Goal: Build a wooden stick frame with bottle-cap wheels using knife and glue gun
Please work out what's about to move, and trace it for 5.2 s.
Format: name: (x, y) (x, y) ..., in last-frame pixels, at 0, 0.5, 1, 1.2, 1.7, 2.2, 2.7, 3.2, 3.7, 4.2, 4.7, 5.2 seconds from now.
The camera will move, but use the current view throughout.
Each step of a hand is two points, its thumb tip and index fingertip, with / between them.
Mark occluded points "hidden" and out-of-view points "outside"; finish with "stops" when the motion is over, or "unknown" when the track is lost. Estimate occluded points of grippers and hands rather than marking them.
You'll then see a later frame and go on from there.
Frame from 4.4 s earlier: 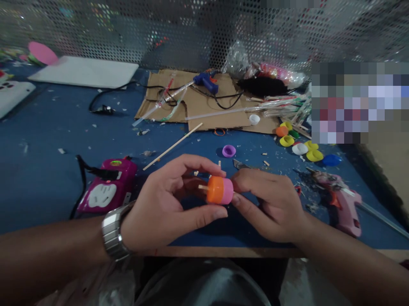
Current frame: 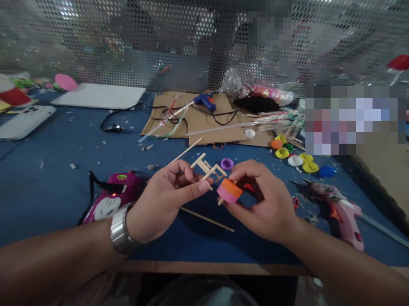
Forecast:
orange and pink bottle-cap wheel with axle: (229, 191) (228, 190) (227, 192) (226, 190) (226, 190) (228, 192) (229, 194) (228, 193) (227, 192) (225, 185) stops
small wooden stick frame: (208, 169) (207, 172) (208, 175) (207, 175) (209, 175) (208, 178) (209, 180) (212, 178) (208, 177) (200, 175) stops
left hand: (217, 185)/(189, 183) (217, 189)/(203, 172) (218, 189)/(207, 187) (219, 189)/(207, 187) (219, 190)/(205, 189) (219, 195)/(203, 192) (221, 196)/(205, 194) (220, 196)/(208, 194) (219, 194)/(205, 191) (217, 192)/(201, 189) stops
right hand: (225, 195)/(231, 181) (224, 196)/(231, 181) (223, 197)/(228, 181) (222, 197)/(229, 181) (221, 196)/(229, 182) (222, 196)/(228, 183) (220, 196)/(229, 182) (217, 194)/(240, 192) (222, 200)/(234, 185) (226, 196)/(233, 181) (226, 193)/(232, 179) (225, 190)/(230, 186)

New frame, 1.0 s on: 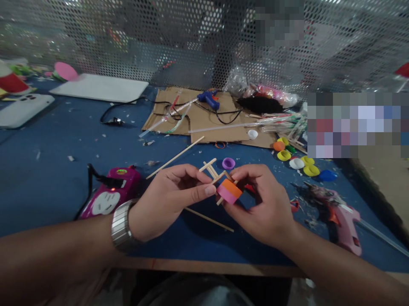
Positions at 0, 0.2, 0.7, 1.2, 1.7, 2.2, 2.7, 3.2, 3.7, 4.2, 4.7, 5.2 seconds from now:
orange and pink bottle-cap wheel with axle: (229, 191) (229, 190) (229, 190) (230, 192) (231, 194) (230, 193) (230, 191) (228, 185) (228, 183) (227, 185) (223, 182) (223, 184)
small wooden stick frame: (214, 173) (214, 173) (216, 173) (215, 177) (216, 178) (219, 177) (216, 175) (207, 173) (205, 173) (207, 172) (210, 165) (217, 169)
left hand: (221, 188)/(210, 185) (222, 188)/(209, 186) (222, 189)/(208, 188) (223, 194)/(206, 191) (224, 196)/(208, 193) (223, 195)/(211, 192) (222, 194)/(208, 190) (220, 191)/(203, 188) (219, 191)/(203, 188) (220, 191)/(204, 187) (217, 183)/(206, 179) (219, 181)/(210, 179)
right hand: (224, 196)/(231, 180) (224, 196)/(231, 181) (223, 195)/(232, 181) (224, 196)/(231, 183) (222, 195)/(232, 182) (219, 193)/(243, 193) (224, 199)/(238, 185) (228, 195)/(236, 180) (228, 193)/(236, 178) (228, 190)/(234, 185) (232, 191)/(234, 187) (220, 195)/(233, 184)

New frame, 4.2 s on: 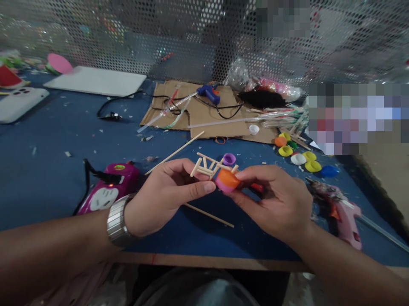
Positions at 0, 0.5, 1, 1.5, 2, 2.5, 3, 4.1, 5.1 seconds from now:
orange and pink bottle-cap wheel with axle: (227, 180) (223, 177) (223, 180) (217, 185) (228, 194) (230, 195) (225, 189) stops
small wooden stick frame: (206, 167) (207, 160) (215, 162) (218, 164) (229, 177) (242, 172) (235, 179) (234, 184) (234, 183)
left hand: (220, 186)/(203, 183) (217, 178)/(206, 174) (219, 177)/(210, 175) (215, 171)/(209, 169) (221, 180)/(220, 180) (231, 201)/(226, 182) (224, 194)/(224, 181) (226, 199)/(226, 185) (228, 203)/(225, 186)
right hand: (228, 185)/(234, 181) (232, 186)/(234, 183) (220, 190)/(233, 180) (219, 197)/(220, 181) (242, 173)/(233, 167) (252, 169)/(247, 171) (245, 180)/(240, 183) (243, 183)/(239, 187) (243, 185)/(241, 189)

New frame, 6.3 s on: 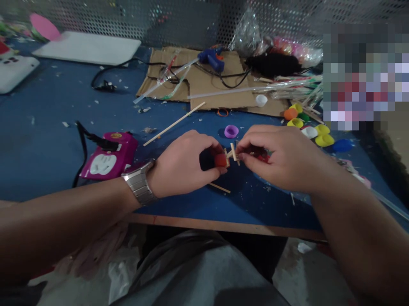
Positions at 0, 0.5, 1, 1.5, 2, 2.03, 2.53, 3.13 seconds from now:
left hand: (222, 167)/(221, 161) (221, 168)/(223, 157) (223, 172)/(223, 152) (223, 174)/(223, 156) (224, 174)/(223, 156) (224, 175)/(223, 156) (227, 170)/(227, 147) (226, 166)/(225, 150)

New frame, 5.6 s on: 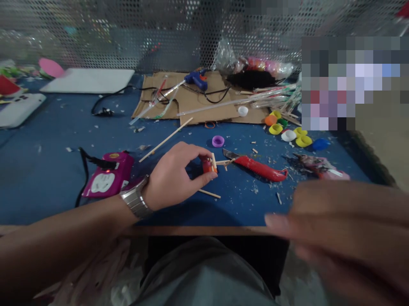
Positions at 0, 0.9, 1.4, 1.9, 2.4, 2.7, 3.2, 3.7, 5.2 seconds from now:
orange and pink bottle-cap wheel with axle: (209, 167) (208, 165) (205, 167) (207, 170) (204, 164) (205, 164) (202, 163) stops
small wooden stick frame: (221, 162) (221, 161) (218, 164) (218, 160) (216, 156) stops
left hand: (215, 171)/(212, 162) (213, 170)/(210, 161) (214, 172)/(209, 160) (216, 186)/(212, 156) (206, 172)/(208, 154) (204, 171)/(208, 157) (209, 177)/(206, 157) (205, 173)/(206, 156) (204, 168)/(204, 156)
right hand: (294, 234)/(257, 215) (238, 163)/(224, 158) (225, 169)/(222, 161) (223, 160)/(223, 160) (225, 157)/(225, 160) (223, 157)/(223, 159) (222, 158)/(223, 161) (221, 157)/(222, 160) (218, 158)/(222, 160)

